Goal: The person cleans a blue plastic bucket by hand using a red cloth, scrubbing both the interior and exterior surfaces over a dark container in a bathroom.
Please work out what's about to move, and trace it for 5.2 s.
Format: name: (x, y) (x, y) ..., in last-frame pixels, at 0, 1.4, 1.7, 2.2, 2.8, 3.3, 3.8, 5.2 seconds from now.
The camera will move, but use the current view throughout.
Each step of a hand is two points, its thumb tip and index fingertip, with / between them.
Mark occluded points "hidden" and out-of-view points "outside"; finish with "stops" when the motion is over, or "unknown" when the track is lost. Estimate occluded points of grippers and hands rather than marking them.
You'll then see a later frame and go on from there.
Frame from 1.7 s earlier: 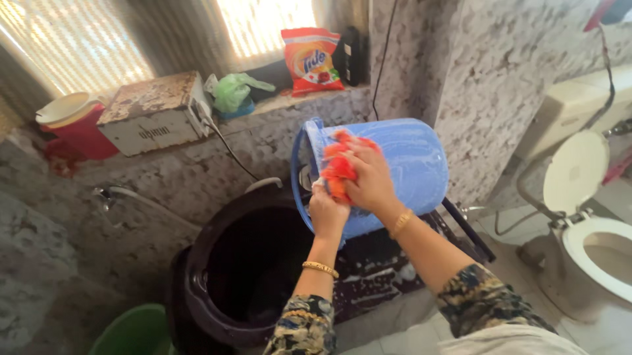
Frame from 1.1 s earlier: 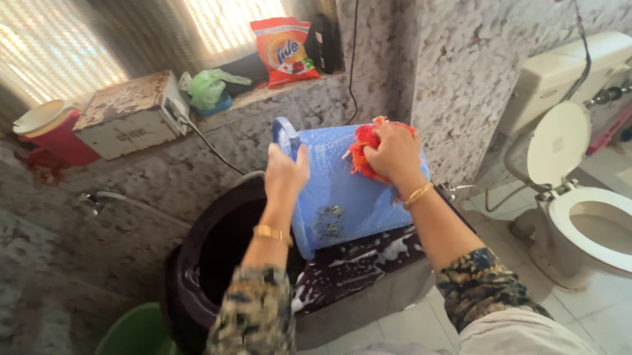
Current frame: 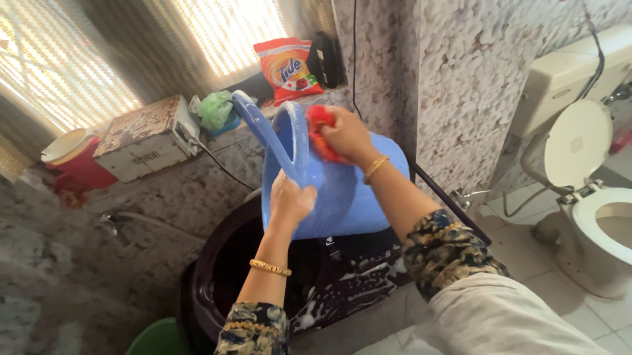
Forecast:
blue plastic bucket: (331, 179) (333, 177) (329, 176) (330, 178) (329, 175) (329, 176) (327, 173) (341, 195)
red cloth: (322, 133) (402, 171) (355, 118) (364, 202) (353, 108) (400, 177) (346, 120) (341, 183)
left hand: (309, 186)/(305, 166) (320, 226)/(319, 203) (326, 226)/(323, 199) (320, 228)/(320, 205) (338, 234)/(341, 206) (316, 234)/(315, 212) (325, 233)/(329, 213) (319, 210)/(323, 186)
right hand: (325, 127)/(320, 112) (400, 161)/(397, 152) (352, 118)/(345, 118) (356, 216)/(355, 202) (346, 109)/(336, 96) (399, 179)/(397, 166) (341, 118)/(333, 109) (333, 183)/(315, 169)

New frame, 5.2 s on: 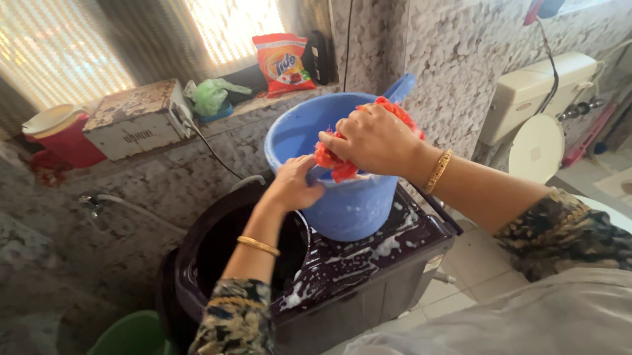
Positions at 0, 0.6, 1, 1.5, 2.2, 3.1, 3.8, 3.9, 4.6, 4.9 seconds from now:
blue plastic bucket: (341, 170) (351, 175) (354, 175) (354, 181) (350, 182) (355, 168) (358, 184) (358, 185) (350, 182) (357, 179)
red cloth: (346, 150) (379, 71) (398, 96) (320, 93) (301, 109) (390, 90) (356, 72) (343, 74) (281, 123) (286, 131)
left hand: (320, 183)/(326, 160) (278, 154)/(274, 169) (277, 150)/(275, 162) (282, 158)/(276, 158) (282, 164)/(277, 163) (277, 160)/(273, 166) (276, 156)/(266, 152) (276, 157)/(264, 150) (289, 176)/(268, 181) (299, 177)/(285, 173)
right hand: (339, 149)/(323, 137) (372, 79)/(374, 42) (398, 100)/(396, 82) (314, 93)/(309, 88) (305, 107)/(298, 90) (387, 86)/(381, 74) (367, 80)/(362, 61) (356, 78)/(357, 62) (272, 147)/(275, 142) (280, 167)/(278, 154)

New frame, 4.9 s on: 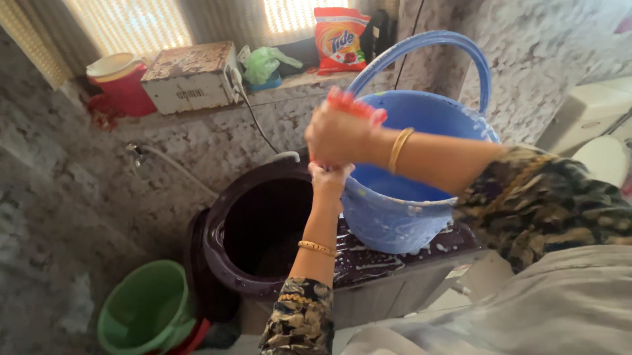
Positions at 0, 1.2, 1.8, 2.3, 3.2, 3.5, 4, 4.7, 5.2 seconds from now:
blue plastic bucket: (410, 173) (402, 161) (398, 161) (403, 158) (417, 163) (416, 159) (421, 169) (439, 172) (439, 173)
red cloth: (348, 110) (443, 60) (476, 100) (495, 90) (369, 207) (369, 212) (476, 107) (387, 124) (367, 154)
left hand: (349, 160)/(334, 153) (332, 160)/(320, 148) (326, 172)/(318, 166) (337, 176)/(332, 169) (356, 173)/(356, 168) (355, 176)/(357, 169) (354, 185)/(356, 175) (368, 181)/(371, 177) (373, 187)/(371, 175)
right hand: (334, 147)/(334, 133) (454, 61)/(455, 36) (462, 111)/(462, 108) (497, 81)/(523, 54) (352, 195)/(343, 192) (366, 208)/(355, 207) (461, 143)/(448, 115) (409, 99)/(400, 98) (385, 133)/(360, 134)

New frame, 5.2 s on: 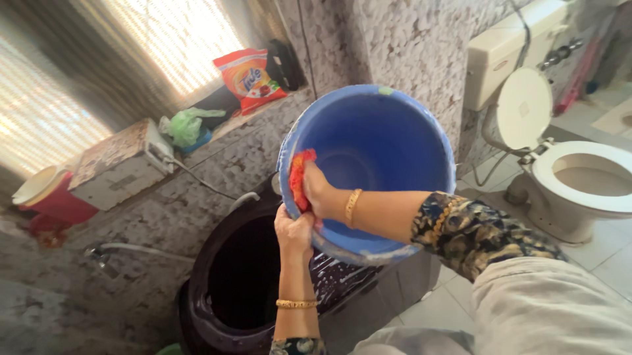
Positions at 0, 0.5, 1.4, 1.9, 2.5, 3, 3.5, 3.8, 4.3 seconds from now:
blue plastic bucket: (363, 174) (350, 162) (353, 181) (342, 169) (350, 159) (358, 178) (352, 176) (357, 177) (347, 181)
red cloth: (300, 177) (347, 92) (335, 117) (387, 160) (278, 183) (286, 141) (328, 102) (310, 117) (292, 124)
left hand: (311, 212)/(306, 200) (310, 207)/(304, 200) (300, 221)/(300, 214) (293, 210)/(291, 201) (256, 196)/(281, 169) (291, 197)/(287, 206) (297, 208)/(277, 203) (286, 176)/(270, 162) (277, 172)/(271, 177)
right hand: (307, 152)/(286, 162) (355, 77)/(339, 74) (349, 129)/(335, 126) (394, 191)/(391, 179) (298, 210)/(271, 191) (284, 139)/(269, 130) (326, 107)/(326, 85) (311, 117)/(302, 100) (292, 134)/(285, 108)

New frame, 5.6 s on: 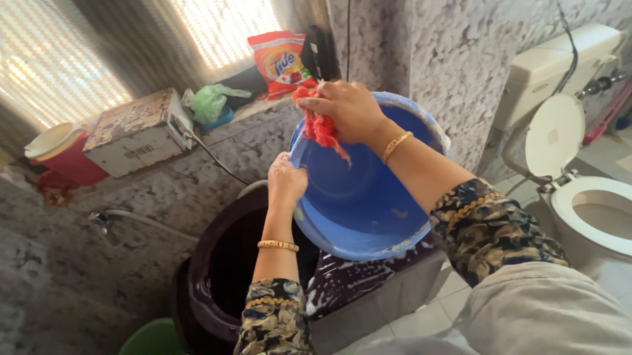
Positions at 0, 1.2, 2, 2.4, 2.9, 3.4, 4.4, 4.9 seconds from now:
blue plastic bucket: (367, 177) (349, 167) (355, 177) (351, 166) (349, 169) (351, 164) (344, 172) (350, 183)
red cloth: (319, 122) (355, 202) (361, 152) (303, 144) (388, 170) (312, 212) (382, 159) (353, 149)
left hand: (301, 164)/(297, 159) (303, 197)/(298, 182) (297, 218)/(298, 203) (289, 198)/(295, 202) (300, 212)/(302, 204) (304, 203)/(304, 197) (299, 223)/(297, 217) (297, 233)/(297, 232)
right hand: (316, 129)/(302, 104) (336, 219)/(342, 213) (366, 171)/(351, 152) (306, 127)/(288, 136) (403, 191)/(386, 180) (311, 210)/(302, 206) (392, 185)/(383, 172) (351, 166)/(339, 152)

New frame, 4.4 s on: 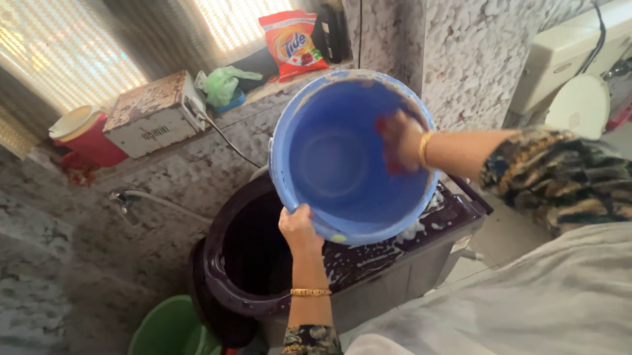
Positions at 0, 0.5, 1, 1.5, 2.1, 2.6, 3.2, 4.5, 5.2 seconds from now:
blue plastic bucket: (352, 158) (358, 169) (368, 176) (361, 174) (360, 167) (363, 165) (357, 163) (336, 148) (357, 150)
red cloth: (391, 144) (362, 135) (310, 169) (325, 196) (317, 187) (327, 181) (323, 180) (378, 148) (316, 157)
left hand: (306, 208)/(304, 202) (304, 218)/(304, 216) (309, 227)/(308, 224) (309, 230)/(308, 225) (307, 229)/(306, 225) (314, 226)/(312, 221) (312, 227)/(311, 220) (296, 201)/(297, 198) (308, 173)/(313, 169)
right hand: (401, 171)/(392, 157) (360, 152)/(348, 138) (308, 171)/(304, 164) (328, 164)/(317, 177) (312, 191)/(312, 187) (327, 199)/(323, 193) (323, 187)/(316, 182) (381, 180)/(368, 167) (314, 155)/(301, 156)

